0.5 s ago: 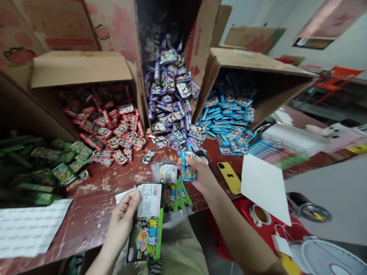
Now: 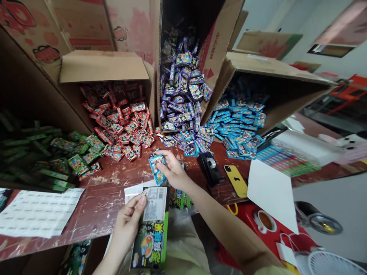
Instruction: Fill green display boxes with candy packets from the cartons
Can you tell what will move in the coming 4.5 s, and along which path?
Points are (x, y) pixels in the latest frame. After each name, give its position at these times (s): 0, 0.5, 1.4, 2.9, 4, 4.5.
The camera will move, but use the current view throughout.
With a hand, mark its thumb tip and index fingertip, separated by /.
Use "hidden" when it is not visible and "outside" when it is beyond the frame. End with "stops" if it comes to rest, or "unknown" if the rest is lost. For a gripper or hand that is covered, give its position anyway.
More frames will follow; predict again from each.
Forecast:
black and green candy pouch: (151, 228) (150, 228) (144, 232) (135, 229) (135, 242) (134, 241)
blue candy packet: (158, 168) (163, 177) hidden hidden hidden hidden
red candy packet: hidden hidden hidden hidden (139, 172) (126, 194)
left hand: (145, 198)/(148, 194) (148, 199)/(152, 196) (138, 201)/(139, 204) (127, 201)/(131, 196) (134, 207)/(117, 196) (134, 210)/(117, 201)
right hand: (157, 166)/(154, 156) (156, 175)/(152, 171) (149, 193)/(150, 190) (130, 195)/(132, 193) (124, 166)/(136, 163) (135, 192)/(130, 188)

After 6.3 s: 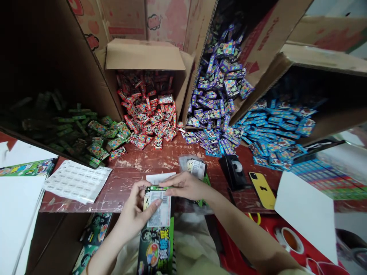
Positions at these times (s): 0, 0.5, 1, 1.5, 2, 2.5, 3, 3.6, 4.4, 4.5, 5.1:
black and green candy pouch: (156, 231) (163, 220) (163, 224) (162, 225) (156, 218) (152, 222) (156, 218) (127, 179) (130, 174) stops
green candy packet: (157, 188) (159, 189) (157, 195) (155, 200) hidden hidden hidden hidden hidden hidden hidden
round grey metal plate: (163, 188) (163, 188) (163, 188) (163, 188) (163, 188) (163, 188) (163, 188) (166, 193) (171, 160) stops
small white sticker sheet: (160, 180) (160, 180) (160, 180) (160, 180) (160, 180) (160, 180) (160, 180) (160, 180) (151, 177) (151, 178) (161, 186)
left hand: (158, 201)/(150, 186) (156, 199)/(147, 188) (154, 204)/(145, 195) (155, 208)/(149, 199) (146, 195)/(144, 190) (152, 189)/(153, 192) (157, 192)/(156, 193) (124, 168)/(115, 159) (139, 177)/(136, 182) (138, 178)/(134, 183) (143, 179)/(139, 187)
right hand: (166, 195)/(158, 185) (169, 201)/(169, 186) (169, 206)/(173, 195) (167, 209)/(170, 197) (160, 193)/(158, 190) (161, 190)/(160, 190) (161, 195)/(161, 192) (172, 197)/(170, 185) (172, 160)/(171, 155) (170, 158)/(170, 158) (172, 168)/(175, 171)

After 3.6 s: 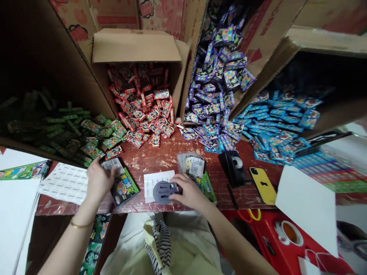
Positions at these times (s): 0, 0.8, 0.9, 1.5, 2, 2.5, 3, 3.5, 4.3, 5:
round grey metal plate: (165, 192) (169, 157) (167, 159) (167, 157) (167, 157) (167, 157) (167, 157) (167, 157) (176, 150) (156, 185)
small white sticker sheet: (158, 185) (146, 178) (146, 178) (156, 188) (155, 192) (157, 192) (158, 188) (162, 182) (155, 175) (158, 178)
left hand: (120, 167)/(111, 159) (135, 177)/(133, 182) (134, 178)/(131, 183) (139, 179)/(136, 187) (147, 177)/(145, 173) (142, 173)/(133, 187) (145, 172)/(142, 181) (147, 172)/(147, 178) (149, 168)/(145, 175) (154, 172)/(150, 174)
right hand: (171, 196)/(168, 183) (170, 157)/(169, 152) (168, 156)/(167, 156) (169, 167)/(172, 170) (166, 170)/(170, 163) (170, 163)/(175, 171) (171, 167)/(174, 173) (173, 163)/(174, 170) (181, 164)/(179, 151) (171, 173)/(169, 168)

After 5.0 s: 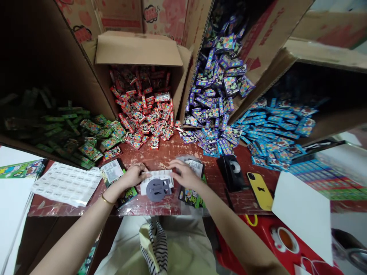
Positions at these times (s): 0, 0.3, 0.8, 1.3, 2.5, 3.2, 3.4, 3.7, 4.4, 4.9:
black and green candy pouch: (119, 182) (119, 182) (119, 182) (112, 187) (150, 242) (153, 241) (152, 240) (152, 238) (163, 203) (157, 225)
left hand: (151, 175)/(148, 176) (150, 174)/(147, 176) (150, 175)/(149, 173) (114, 189)/(108, 181) (146, 196)/(148, 198) (162, 200)/(155, 193) (163, 200)/(158, 193) (163, 198)/(157, 190) (150, 220)/(153, 211) (154, 200)/(138, 180)
right hand: (169, 176)/(167, 171) (169, 170)/(170, 170) (172, 164)/(171, 151) (122, 187)/(129, 161) (157, 195)/(179, 166) (159, 189)/(163, 154) (159, 191)/(163, 155) (159, 193)/(161, 158) (176, 166)/(178, 151) (171, 198)/(185, 177)

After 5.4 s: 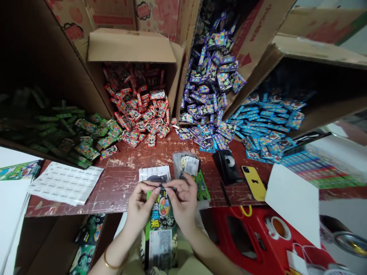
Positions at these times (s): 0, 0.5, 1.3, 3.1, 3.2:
left hand: (157, 189)/(153, 191) (159, 187)/(159, 182) (171, 193)/(163, 187) unknown
right hand: (170, 187)/(185, 171) (170, 187)/(177, 166) (171, 181)/(173, 182) (331, 162)/(333, 153) unknown

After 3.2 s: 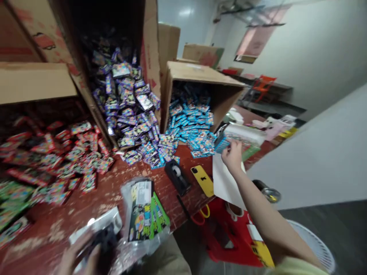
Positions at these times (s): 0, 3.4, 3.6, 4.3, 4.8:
black and green candy pouch: (139, 209) (105, 251) (110, 265) outside outside
blue candy packet: hidden (182, 145) (142, 180) (98, 217) (101, 219)

